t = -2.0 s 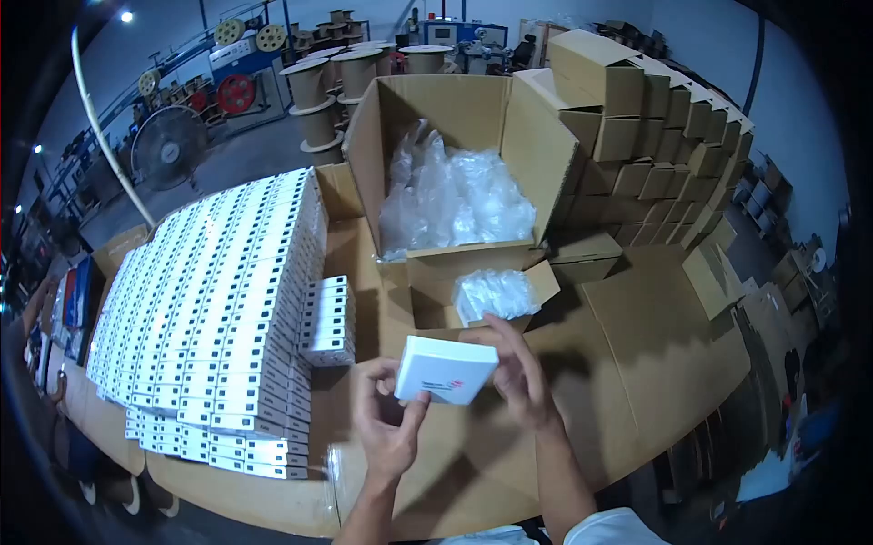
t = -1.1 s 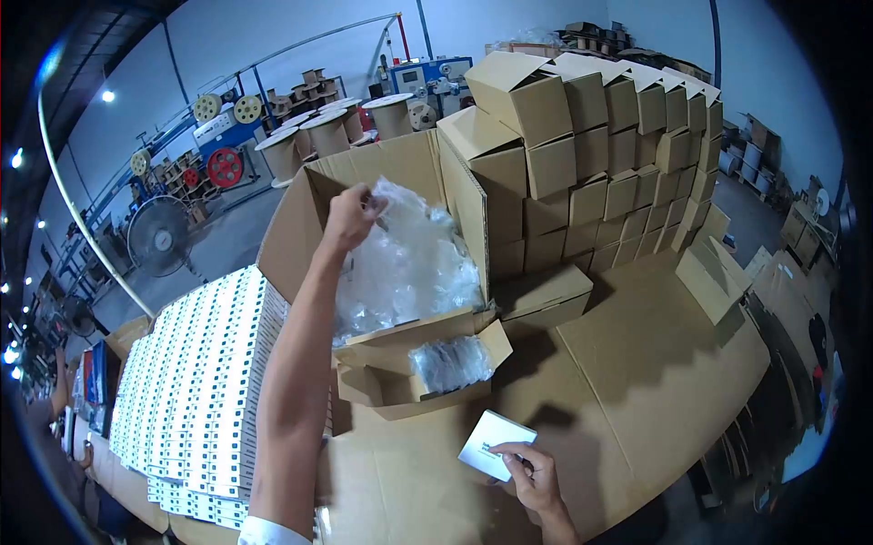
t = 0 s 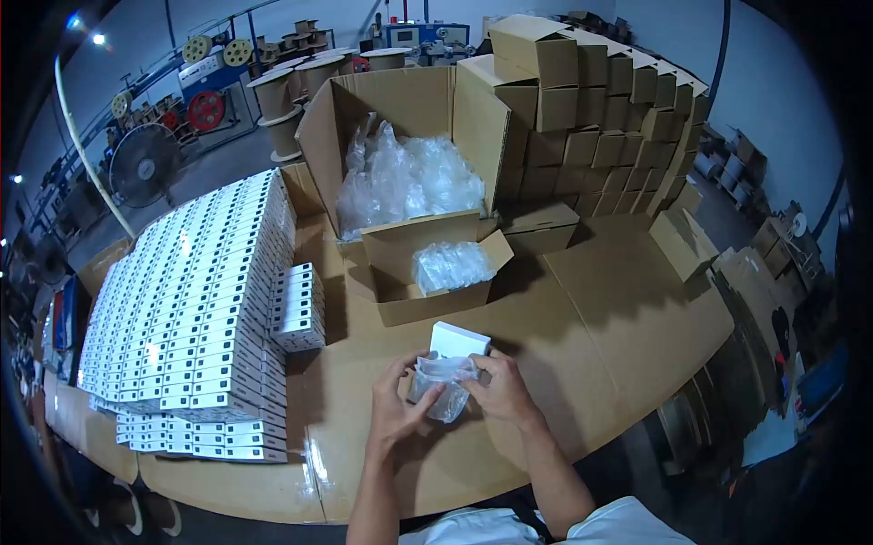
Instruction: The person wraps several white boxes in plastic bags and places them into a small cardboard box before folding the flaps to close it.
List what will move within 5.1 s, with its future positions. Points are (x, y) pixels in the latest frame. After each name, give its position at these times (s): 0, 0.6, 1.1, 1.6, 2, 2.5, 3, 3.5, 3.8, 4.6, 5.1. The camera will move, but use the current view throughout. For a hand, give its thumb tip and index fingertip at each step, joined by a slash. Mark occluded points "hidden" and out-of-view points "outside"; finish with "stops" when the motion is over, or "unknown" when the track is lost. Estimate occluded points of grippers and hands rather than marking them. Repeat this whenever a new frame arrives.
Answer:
white box with red logo: (458, 349) (450, 344) (480, 303) (455, 321) (469, 313) (451, 342) (442, 354) (440, 354) (447, 341) (450, 334) (450, 344)
clear plastic bag: (442, 387) (432, 374) (440, 375) (446, 380) (445, 383) (433, 377) (438, 395) (435, 396) (420, 368) (442, 379) (438, 382)
left hand: (439, 382)/(424, 358) (442, 379)/(432, 365) (450, 383)/(439, 369) (451, 389)/(442, 369) (449, 384)/(439, 368) (432, 374)/(405, 340) (418, 382)/(401, 391) (406, 378)/(397, 389) (428, 378)/(407, 351) (445, 392)/(441, 377) (442, 388)/(437, 374)
right hand: (459, 376)/(464, 360) (443, 368)/(451, 363) (487, 324)/(515, 280) (462, 338)/(486, 309) (482, 328)/(486, 311) (449, 366)/(456, 352) (446, 379)/(452, 364) (446, 379)/(452, 367) (444, 360)/(451, 352) (472, 338)/(488, 324) (469, 342)/(482, 324)

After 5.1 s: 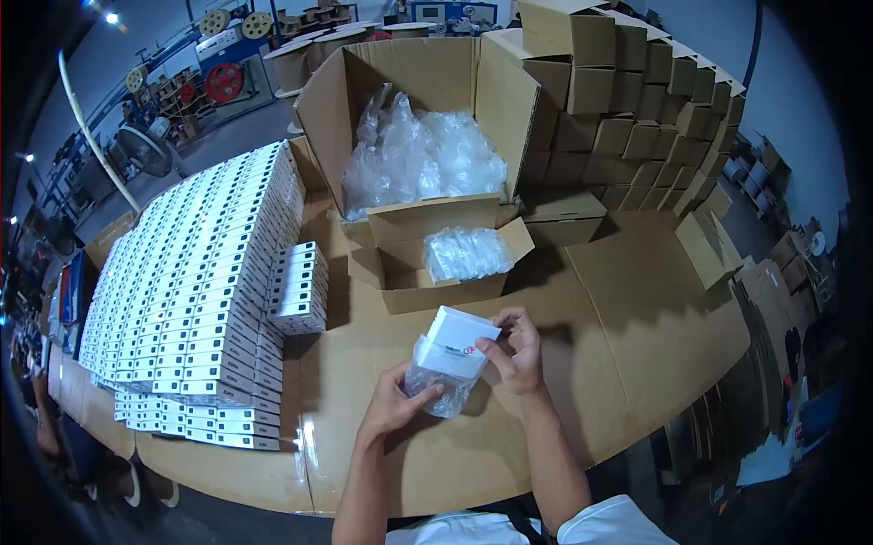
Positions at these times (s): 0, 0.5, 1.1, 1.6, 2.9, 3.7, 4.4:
white box with red logo: (457, 343) (426, 339) (425, 368) (430, 358) (433, 365) (428, 369) (414, 261)
clear plastic bag: (441, 381) (420, 372) (425, 366) (430, 355) (430, 364) (428, 369) (413, 260)
left hand: (444, 389)/(440, 372) (410, 357)/(414, 350) (388, 348)/(403, 339) (393, 353)/(407, 340) (412, 354)/(392, 364) (409, 373)/(401, 353) (300, 337)/(287, 309)
right hand: (477, 343)/(494, 323) (442, 366)/(455, 309) (447, 360)/(444, 347) (461, 338)/(456, 323) (449, 352)/(451, 332) (449, 372)/(446, 351) (425, 275)/(436, 257)

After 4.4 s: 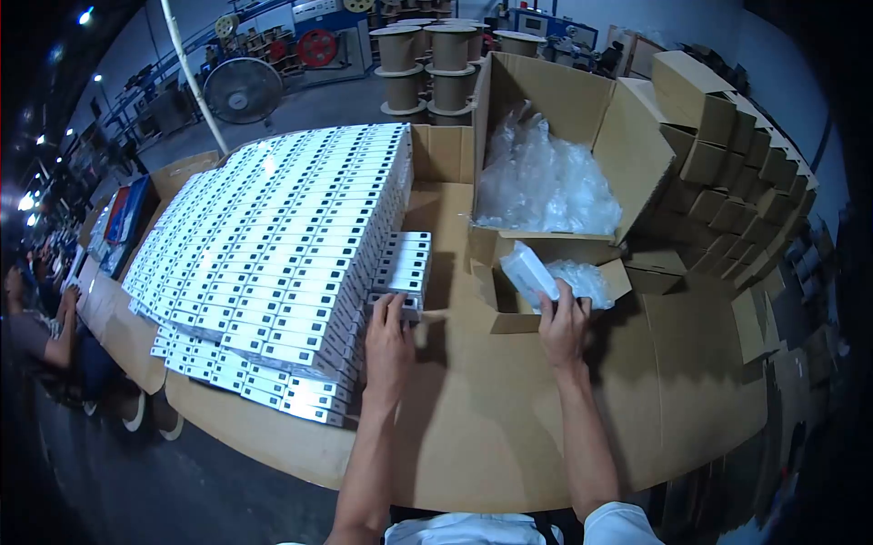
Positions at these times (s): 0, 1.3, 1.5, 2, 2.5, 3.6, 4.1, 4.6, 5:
white box with red logo: (394, 305) (453, 356) (529, 384) (585, 375) (595, 357) (553, 384) (530, 387) (560, 381) (579, 373)
clear plastic bag: hidden hidden hidden (522, 127) (548, 108) (515, 422) (513, 421) (529, 416) (521, 404)
left hand: (406, 324)/(401, 295) (456, 403)/(453, 390) (503, 425)/(516, 410) (507, 112)/(506, 113) (536, 71)/(531, 61) (499, 411)/(501, 410) (505, 401)/(501, 380) (496, 408)/(499, 413) (493, 404)/(497, 397)
right hand: (543, 295)/(556, 281) (510, 352)/(517, 319) (540, 391)/(553, 364) (592, 395)/(585, 385) (599, 380)/(594, 367) (540, 407)/(547, 409) (524, 415)/(528, 408) (573, 389)/(558, 404) (588, 392)/(572, 378)

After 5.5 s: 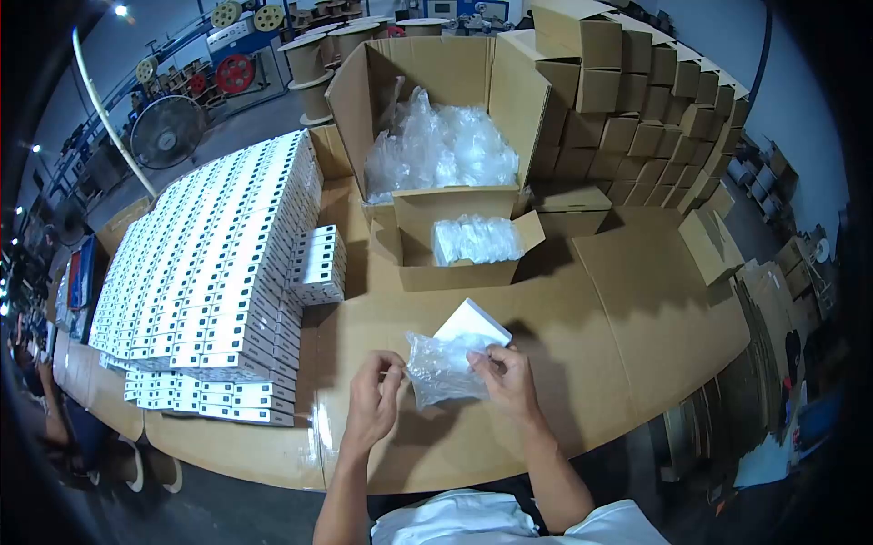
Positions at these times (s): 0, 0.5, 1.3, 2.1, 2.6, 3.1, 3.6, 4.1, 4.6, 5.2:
white box with red logo: (472, 335) (474, 338) (478, 344) (485, 287) (471, 309) (469, 346) (456, 353) (442, 361) (445, 384) (448, 378)
clear plastic bag: (443, 369) (458, 354) (437, 373) (448, 377) (450, 385) (453, 390) (451, 386) (446, 393) (445, 382) (443, 376)
left hand: (404, 372)/(400, 368) (443, 368)/(438, 357) (442, 391)/(413, 349) (447, 397)/(440, 373) (449, 400)/(441, 374) (453, 395)/(443, 368) (429, 367)/(435, 360) (406, 360)/(422, 355) (410, 360)/(420, 348) (410, 367)/(415, 355)
right hand: (466, 364)/(472, 369) (460, 369)/(471, 358) (461, 379)/(472, 372) (488, 310)/(481, 287) (471, 338)/(502, 297) (480, 355)/(488, 322) (472, 349)/(476, 329) (458, 374)/(459, 332) (462, 370)/(457, 363) (463, 385)/(458, 362)

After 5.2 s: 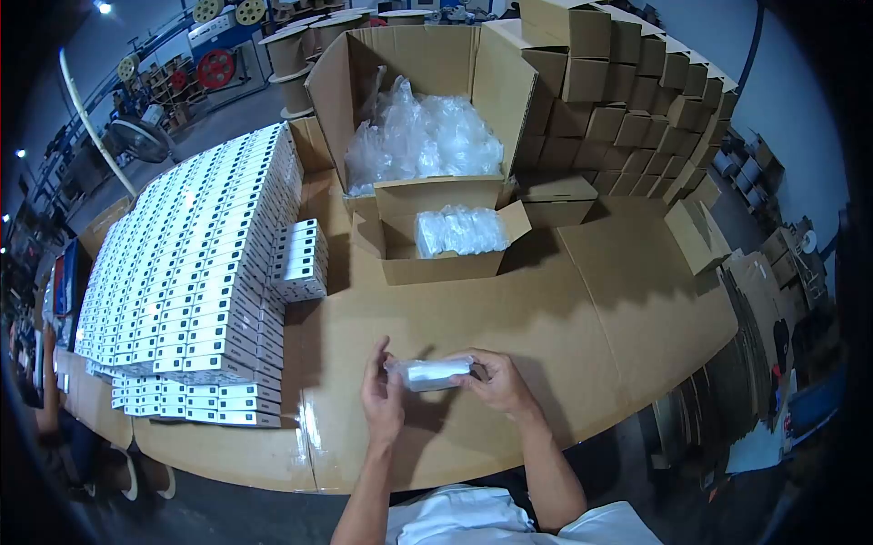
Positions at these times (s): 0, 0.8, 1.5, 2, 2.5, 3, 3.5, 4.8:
white box with red logo: (436, 373) (438, 375) (445, 375) (448, 315) (421, 227) (415, 233) stops
clear plastic bag: (431, 372) (434, 374) (445, 375) (444, 311) (421, 223) (415, 230) stops
white box with red logo: (297, 285) (297, 285) (297, 285) (297, 285) (298, 303) (339, 369) (471, 336) (523, 338)
left hand: (397, 364)/(401, 351) (421, 364)/(407, 373) (426, 387)/(429, 367) (329, 309)/(313, 284) (309, 323)/(300, 300) (333, 388)/(289, 360) (389, 257)/(386, 245) (375, 22)/(362, 17)
right hand: (451, 380)/(445, 357) (460, 358)/(464, 361) (456, 381)/(456, 361) (468, 332)/(469, 312) (421, 246)/(423, 228) (411, 248)/(417, 234) (486, 335)/(488, 316) (533, 354)/(531, 337)

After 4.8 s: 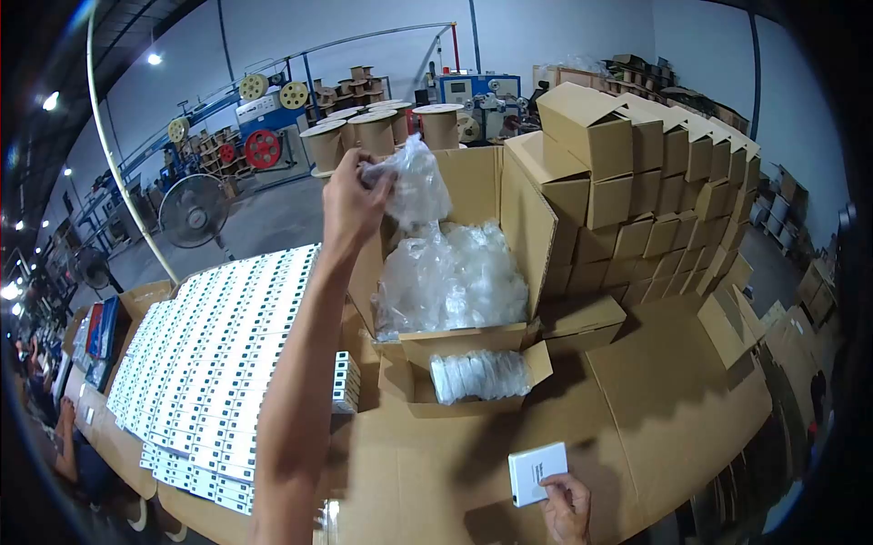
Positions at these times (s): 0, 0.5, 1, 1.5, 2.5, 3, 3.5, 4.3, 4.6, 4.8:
white box with red logo: (537, 473) (471, 464) (477, 482) (469, 483) (470, 497) (467, 500) (508, 470) (478, 504) (467, 504) (457, 504)
clear plastic bag: (412, 184) (447, 487) (450, 513) (447, 518) (444, 513) (441, 515) (437, 517) (452, 532) (452, 534) (445, 528)
left hand: (388, 174)/(375, 166) (427, 481)/(435, 481) (406, 512)/(408, 500) (424, 520)/(432, 513) (419, 513)/(418, 500) (432, 513)/(399, 478) (443, 526)/(425, 497) (453, 532)/(442, 503) (452, 524)/(448, 508) (437, 506)/(438, 498)
right hand: (545, 489)/(545, 473) (467, 494)/(474, 485) (485, 496)/(480, 498) (465, 524)/(478, 498) (458, 521)/(471, 516) (457, 523)/(472, 518) (517, 489)/(523, 465) (488, 506)/(497, 486) (478, 503)/(489, 490) (472, 510)/(478, 489)

